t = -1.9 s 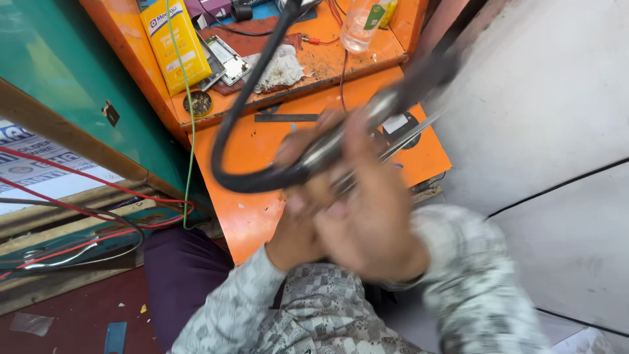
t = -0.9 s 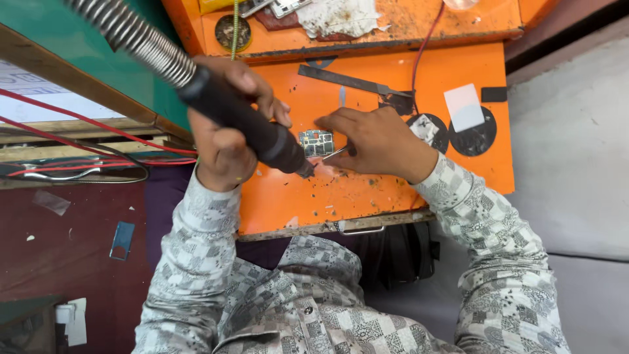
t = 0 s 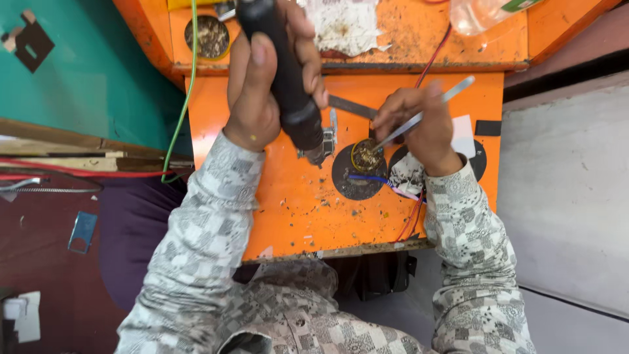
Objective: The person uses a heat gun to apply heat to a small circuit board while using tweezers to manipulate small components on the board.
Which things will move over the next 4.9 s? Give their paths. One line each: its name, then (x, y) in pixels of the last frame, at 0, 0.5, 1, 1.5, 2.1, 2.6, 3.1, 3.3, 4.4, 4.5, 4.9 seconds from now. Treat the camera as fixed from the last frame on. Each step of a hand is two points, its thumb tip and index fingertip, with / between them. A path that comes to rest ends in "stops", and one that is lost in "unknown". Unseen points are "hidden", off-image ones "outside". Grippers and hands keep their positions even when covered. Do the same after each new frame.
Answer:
black heat gun with coiled hose: (287, 79) (273, 84) (277, 81) (278, 81) (282, 84) stops
metal tweezers: (423, 114) (388, 132) (390, 129) (379, 141) (379, 143) (379, 144) (378, 145) (382, 143) (376, 140) (376, 140) (389, 132)
left hand: (251, 45)/(304, 39) (247, 73)/(288, 51) (250, 62)/(290, 40) (248, 53)/(288, 41) (257, 51)/(282, 45) (257, 50)/(283, 45) (256, 51)/(286, 51) (255, 52)/(288, 49) (255, 52)/(296, 48) (255, 53)/(297, 49) (256, 51)/(297, 54)
right hand: (435, 84)/(384, 119) (359, 153)/(363, 147) (360, 147)/(366, 141) (348, 155)/(359, 150) (350, 157)/(360, 150) (349, 157)/(359, 150) (348, 158)/(358, 151) (351, 157)/(361, 150) (351, 148)/(356, 144) (351, 148)/(357, 143) (357, 143)/(369, 140)

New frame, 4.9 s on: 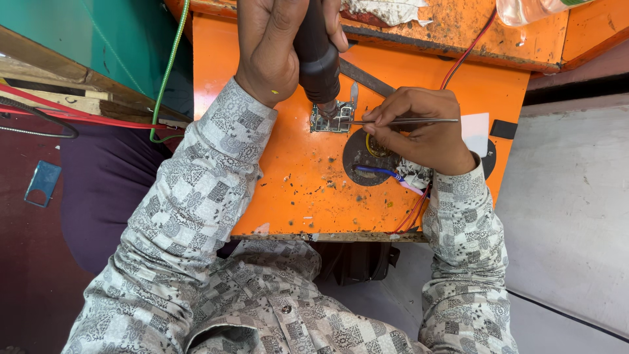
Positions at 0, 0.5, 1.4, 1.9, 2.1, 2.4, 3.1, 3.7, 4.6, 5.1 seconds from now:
metal tweezers: (405, 121) (401, 122) (397, 126) (397, 126) (397, 126) (396, 129) (399, 126) (397, 127) stops

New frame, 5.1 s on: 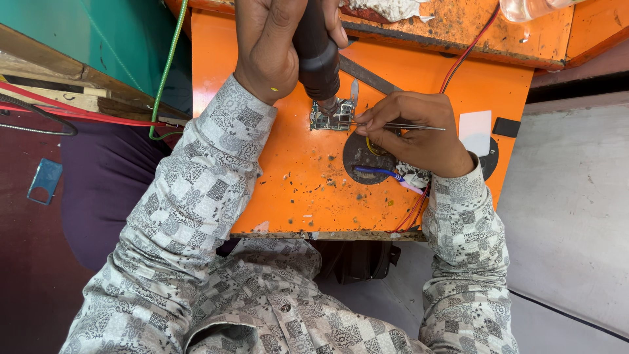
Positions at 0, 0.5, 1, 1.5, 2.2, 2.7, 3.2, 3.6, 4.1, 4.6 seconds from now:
metal tweezers: (395, 126) (395, 125) (396, 125) (398, 127) (404, 122) (405, 120) (402, 120) (402, 120) (406, 118) (451, 83)
left hand: outside/(331, 19) outside/(331, 18) outside/(332, 20) outside/(332, 21) (300, 2)/(335, 15) outside/(331, 7) outside/(320, 1) stops
right hand: (362, 132)/(375, 128) (363, 131)/(376, 128) (364, 132)/(375, 128) (363, 131)/(377, 129) (369, 121)/(384, 121) (370, 119)/(384, 119) (368, 120)/(383, 120) (368, 122)/(382, 120) (370, 119)/(383, 114) (421, 89)/(434, 74)

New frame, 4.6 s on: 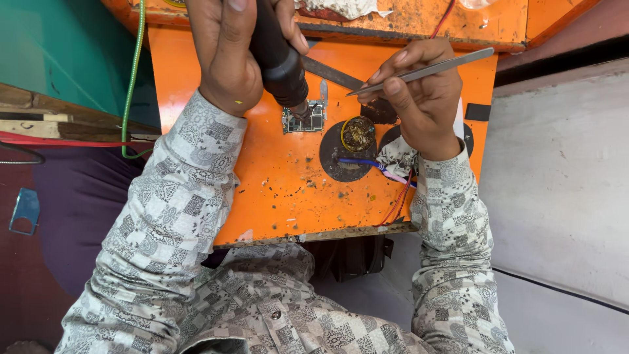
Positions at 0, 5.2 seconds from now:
right hand: (392, 81)/(404, 64) (277, 243)/(253, 224)

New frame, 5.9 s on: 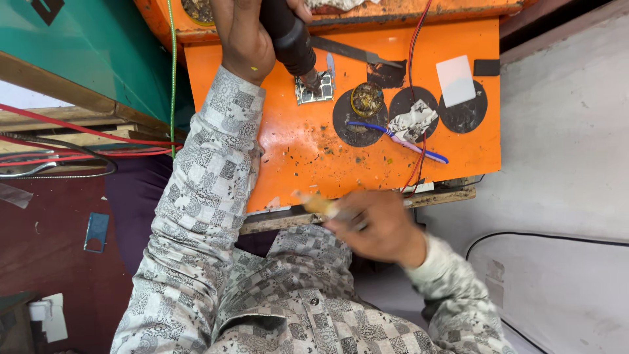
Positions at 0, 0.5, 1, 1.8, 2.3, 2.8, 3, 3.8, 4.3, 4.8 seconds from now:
black heat gun with coiled hose: (285, 29) (268, 10) (275, 19) (277, 21) (278, 23) (280, 21) (281, 23) (292, 28) (327, 72) (331, 89)
metal tweezers: hidden hidden hidden hidden hidden hidden hidden (430, 93) (438, 75) (464, 47)
syringe of amber flux: (329, 209) (374, 56) (371, 72) (376, 55) (373, 53) (381, 30) (379, 32) (383, 25) (390, 46) (391, 58)
left hand: outside outside outside outside outside outside outside (317, 3)/(310, 5) (355, 57)/(354, 55) (358, 86)/(371, 81)
right hand: (329, 223)/(339, 203) (372, 68)/(419, 21) (365, 59)/(395, 54) (379, 19)/(372, 19) (374, 19)/(370, 15) (407, 17)/(410, 7) (403, 22)/(407, 9) (405, 34)/(417, 8) (412, 48)/(436, 34) (425, 50)/(417, 44)

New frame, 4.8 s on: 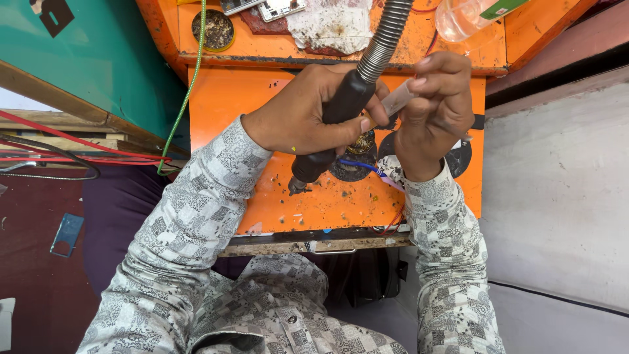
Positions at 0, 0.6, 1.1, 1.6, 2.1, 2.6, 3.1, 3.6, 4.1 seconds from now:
black heat gun with coiled hose: (334, 123) (327, 114) (331, 119) (334, 128) (333, 127) (333, 124) (324, 125) (320, 126) (290, 74)
metal tweezers: (462, 100) (496, 72) (472, 64) (471, 72) (472, 90) (462, 90) (454, 82) (452, 84) (456, 54)
syringe of amber flux: (393, 102) (389, 85) (392, 91) (394, 94) (393, 96) (391, 98) (388, 99) (384, 107) (384, 92)
left hand: (360, 124)/(373, 121) (360, 111)/(373, 105) (361, 120)/(379, 112) (362, 129)/(385, 111) (366, 126)/(388, 120) (368, 121)/(385, 120) (362, 117)/(380, 122) (353, 116)/(364, 121) (317, 46)/(315, 54)
right hand: (425, 100)/(418, 92) (486, 70)/(506, 43) (431, 74)/(461, 42) (444, 85)/(455, 56) (463, 98)/(452, 81) (449, 94)/(437, 82) (436, 91)/(424, 79) (417, 101)/(410, 84) (434, 67)/(419, 70)

